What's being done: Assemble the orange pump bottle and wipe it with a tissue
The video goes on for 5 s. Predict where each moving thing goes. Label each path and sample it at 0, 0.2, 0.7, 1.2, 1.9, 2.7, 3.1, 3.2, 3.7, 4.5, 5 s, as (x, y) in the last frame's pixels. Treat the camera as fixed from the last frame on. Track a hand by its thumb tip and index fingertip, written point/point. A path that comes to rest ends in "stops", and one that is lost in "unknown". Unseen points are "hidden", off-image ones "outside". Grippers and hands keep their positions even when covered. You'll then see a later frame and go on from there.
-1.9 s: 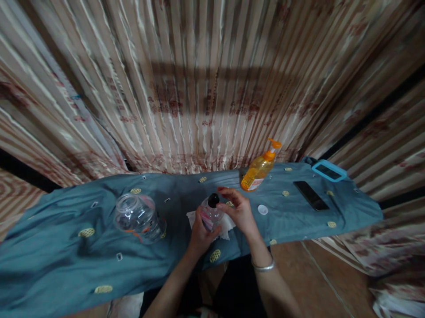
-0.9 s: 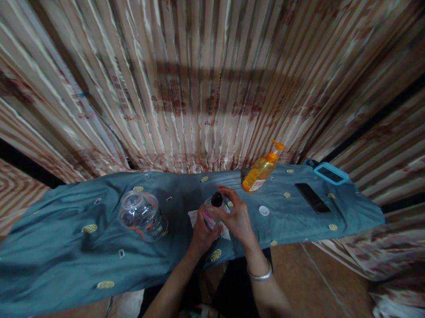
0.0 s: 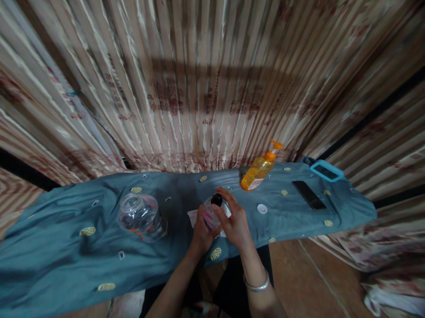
black bottle cap: (216, 201) (217, 201) (217, 204) (218, 205) (219, 205) (220, 205) (221, 202) (222, 201) (237, 197) (251, 215) (253, 215)
right hand: (213, 204)/(213, 194) (214, 205)/(213, 194) (215, 208)/(213, 198) (216, 209)/(214, 199) (212, 206)/(215, 201) (212, 207)/(219, 199) (214, 207)/(215, 197) (214, 207)/(216, 195) (234, 198)/(228, 196) (243, 211)/(250, 208) (243, 212)/(254, 206)

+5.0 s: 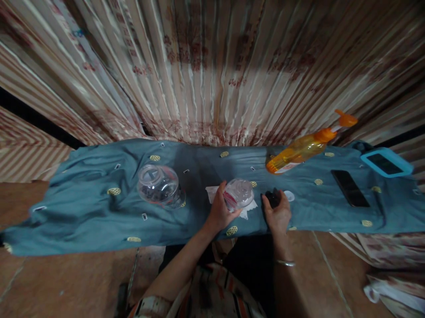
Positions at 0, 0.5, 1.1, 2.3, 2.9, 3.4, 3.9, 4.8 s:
large clear bottle with silver and orange label: (161, 185) (161, 185) (164, 187) (274, 264) (262, 268) (282, 271) (306, 274) (287, 230)
left hand: (240, 209)/(225, 182) (240, 208)/(225, 181) (241, 207)/(225, 180) (241, 206)/(217, 174) (249, 306)/(230, 208) unknown
right hand: (262, 193)/(275, 188) (232, 237)/(247, 212) (151, 206)/(173, 177) (227, 276)/(234, 256) (224, 272)/(230, 253) unknown

